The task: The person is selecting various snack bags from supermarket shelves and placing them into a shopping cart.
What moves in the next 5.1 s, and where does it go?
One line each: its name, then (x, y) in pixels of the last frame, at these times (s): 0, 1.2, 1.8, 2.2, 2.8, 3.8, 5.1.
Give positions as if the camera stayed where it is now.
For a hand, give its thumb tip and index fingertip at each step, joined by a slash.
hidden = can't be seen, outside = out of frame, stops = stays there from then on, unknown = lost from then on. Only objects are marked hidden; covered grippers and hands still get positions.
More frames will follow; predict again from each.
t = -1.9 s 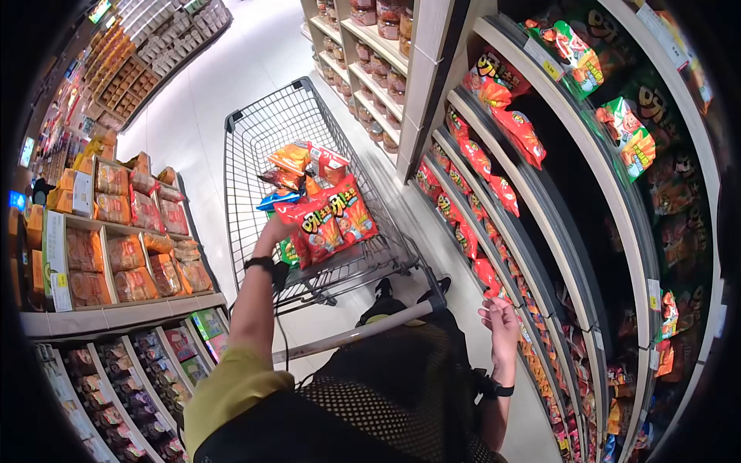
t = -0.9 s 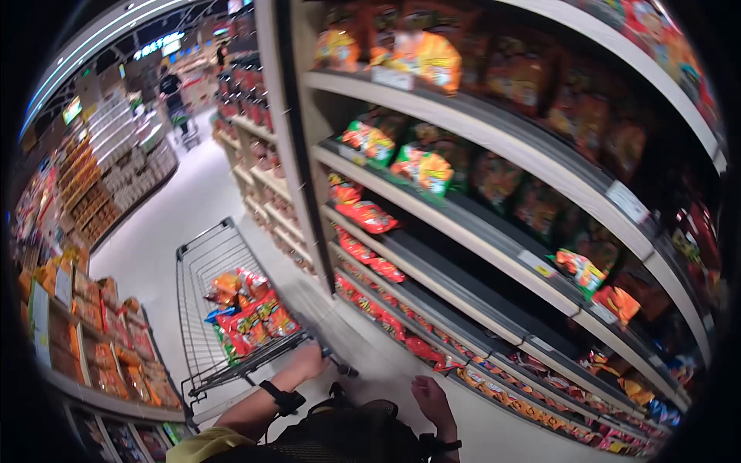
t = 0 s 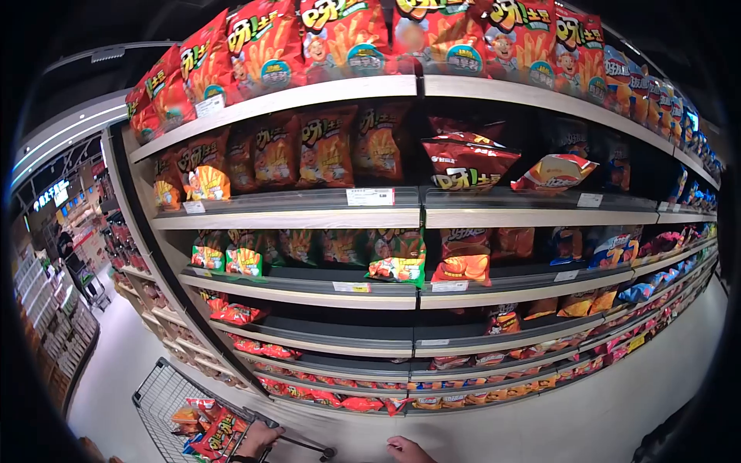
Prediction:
wire shopping cart: (203, 419) hidden outside outside outside outside (419, 431)

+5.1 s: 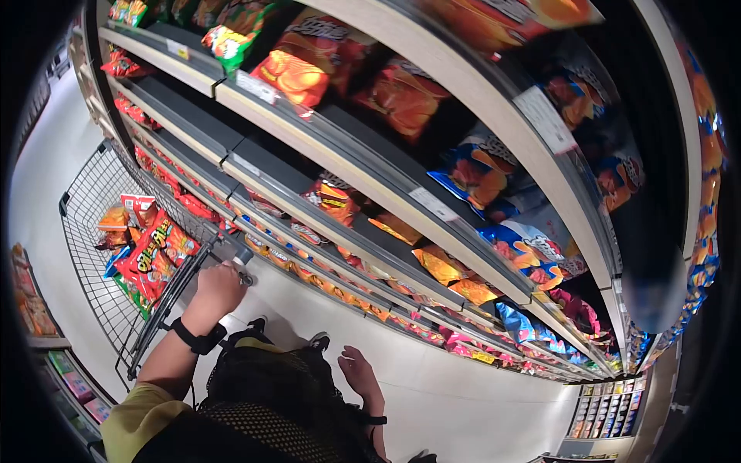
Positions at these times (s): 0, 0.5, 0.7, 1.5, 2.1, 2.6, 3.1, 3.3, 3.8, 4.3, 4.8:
wire shopping cart: (137, 249) (157, 253) (156, 250) (220, 284) (240, 294) (242, 292) (263, 301) (265, 314) stops
blue ridged chip bag: (558, 266) (558, 266) (558, 266) (555, 259) (556, 258) (563, 269) (564, 318) (511, 324) (483, 332) (465, 337) (440, 316)
left hand: (244, 284)/(227, 269) (307, 282)/(287, 263) (291, 296)/(280, 264) (370, 352)/(350, 326) (397, 348)/(381, 331) (397, 345)/(377, 331) (439, 347)/(425, 312) (483, 362)/(480, 310) (472, 364)/(468, 322) (465, 372)/(453, 347) (457, 348)/(443, 330)
right hand: (339, 355)/(346, 344) (420, 343)/(422, 332) (452, 337)/(451, 329) (582, 257)/(583, 250) (593, 256)/(592, 250) (591, 284)/(588, 284) (592, 329)/(590, 325) (549, 322)/(544, 323) (533, 320)/(525, 308) (513, 311)/(506, 308) (479, 327)/(467, 312)

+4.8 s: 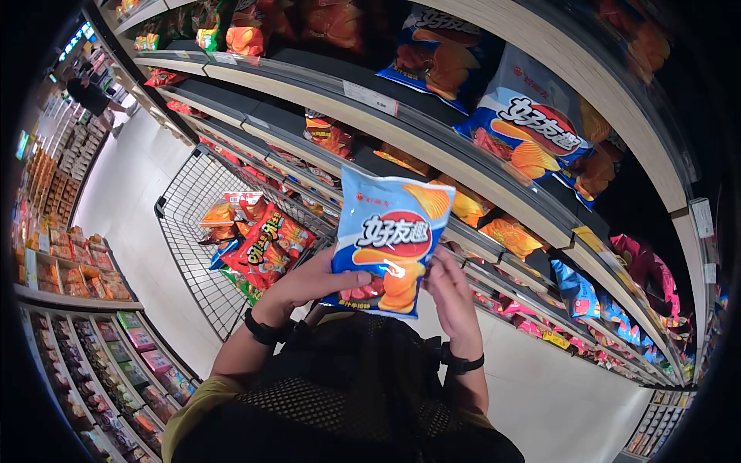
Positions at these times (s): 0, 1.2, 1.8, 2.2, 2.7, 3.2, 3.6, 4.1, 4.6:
blue ridged chip bag: (389, 243) (313, 227) (231, 253) (235, 256) (232, 241) (237, 218) (234, 227) (229, 238) (229, 238)
blue ridged chip bag: (530, 124) (530, 124) (530, 124) (530, 124) (530, 124) (530, 124) (530, 124) (530, 124) (537, 110)
left hand: (370, 278)/(375, 255) (302, 239)/(343, 254) (216, 252)/(242, 253) (224, 260)/(245, 261) (233, 239)/(243, 237) (226, 219)/(238, 216) (239, 229)/(240, 229) (353, 160)/(349, 147) (519, 113)/(499, 78)
right hand: (436, 263)/(429, 243) (382, 300)/(370, 288) (424, 288)/(419, 285) (415, 280)/(411, 277) (394, 281)/(390, 279) (398, 266)/(394, 259) (406, 264)/(401, 258) (549, 197)/(566, 185) (564, 156)/(584, 150)

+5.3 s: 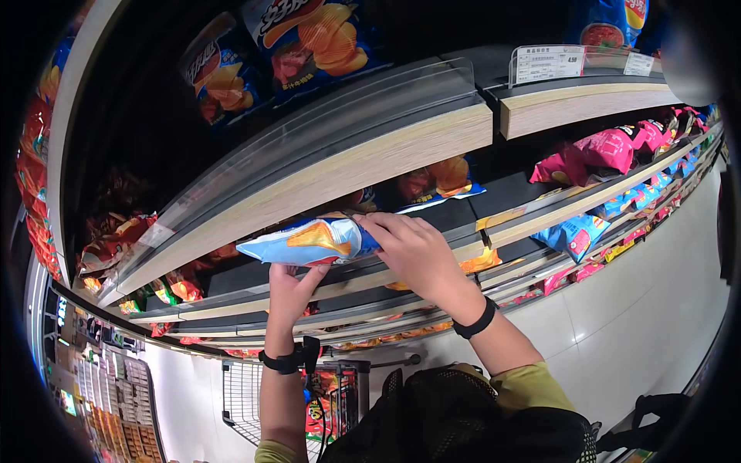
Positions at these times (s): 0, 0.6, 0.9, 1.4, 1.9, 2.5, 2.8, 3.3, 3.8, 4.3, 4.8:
blue ridged chip bag: (310, 241) (308, 270) (316, 284) (314, 325) (305, 382) (294, 399) (299, 397) stops
blue ridged chip bag: hidden (319, 222) (319, 222) (319, 222) (319, 222) (346, 262) (351, 229) (368, 204) (341, 239) (335, 241) (324, 248)
left hand: (324, 262)/(307, 237) (322, 293)/(309, 269) (325, 305)/(314, 285) (329, 350)/(315, 321) (289, 396)/(285, 379) (284, 414)/(283, 404) (288, 412)/(287, 404) (288, 411)/(288, 403) (290, 406)/(287, 396) (290, 402)/(287, 392) (292, 409)/(289, 399)
right hand: (381, 248)/(365, 215) (385, 275)/(357, 243) (390, 290)/(364, 255) (386, 345)/(371, 319) (410, 311)/(406, 294) (379, 263)/(385, 245) (374, 215)/(382, 201) (374, 170)/(398, 135) (342, 207)/(375, 175) (356, 209)/(379, 208) (346, 243)/(369, 228)

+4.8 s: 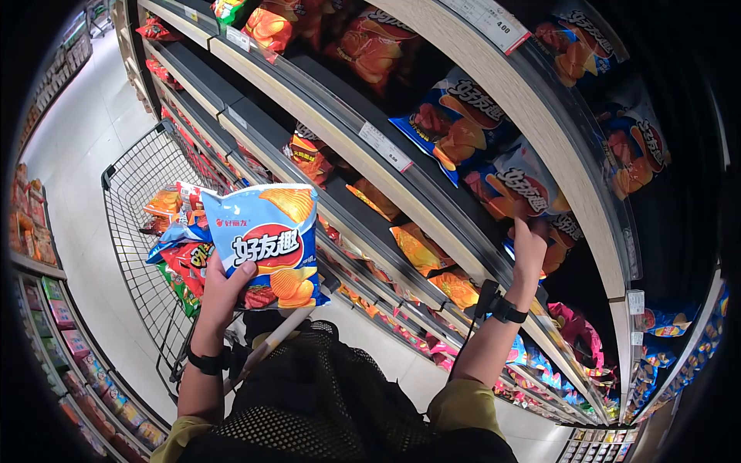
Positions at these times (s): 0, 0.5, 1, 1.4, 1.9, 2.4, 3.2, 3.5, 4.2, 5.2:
wire shopping cart: (185, 241) (185, 241) (185, 241) (185, 241) (185, 241) (185, 241) (185, 241) (185, 241) (185, 241) (166, 229)
blue ridged chip bag: (266, 247) (265, 249) (293, 256) (313, 270) (333, 266) (296, 294) (226, 289) (207, 279) (192, 257) (140, 303)
left hand: (249, 259)/(243, 239) (249, 261)/(242, 245) (269, 270)/(263, 246) (287, 274)/(287, 253) (322, 278)/(296, 241) (288, 317)/(308, 306) (147, 271)/(146, 268) (134, 238)/(133, 230) (140, 288)/(141, 261) (131, 276)/(117, 268)
right hand: (516, 202)/(519, 208) (535, 199)/(533, 207) (550, 240)/(554, 233) (331, 314)/(345, 264) (354, 315)/(374, 278) (336, 314)/(342, 282) (233, 315)/(235, 276) (208, 309)/(218, 278) (190, 286)/(191, 275) (226, 317)/(227, 303)

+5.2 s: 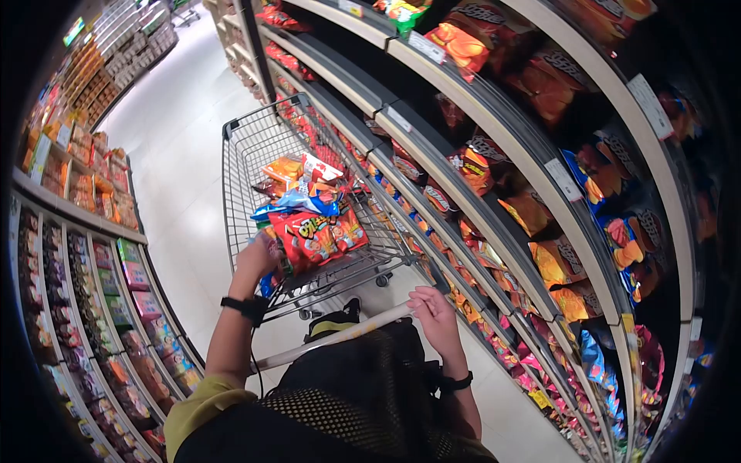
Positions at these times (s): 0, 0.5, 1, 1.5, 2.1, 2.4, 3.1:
wire shopping cart: (307, 208) (299, 203) (292, 197) (295, 203) (307, 224) (313, 232) (321, 221)
blue ridged chip bag: (271, 275) (279, 256) stops
left hand: (282, 248)/(261, 238) (384, 300)/(378, 275) (413, 312)/(397, 297) (422, 314)/(414, 308) (396, 374)/(375, 371) (408, 374)/(387, 369) (394, 351)/(375, 344)
right hand: (416, 299)/(416, 287) (426, 290)/(426, 275) (445, 312)/(443, 292) (473, 320)/(469, 311) (470, 318)/(472, 318) (470, 319)/(471, 315) (456, 295)/(456, 294)

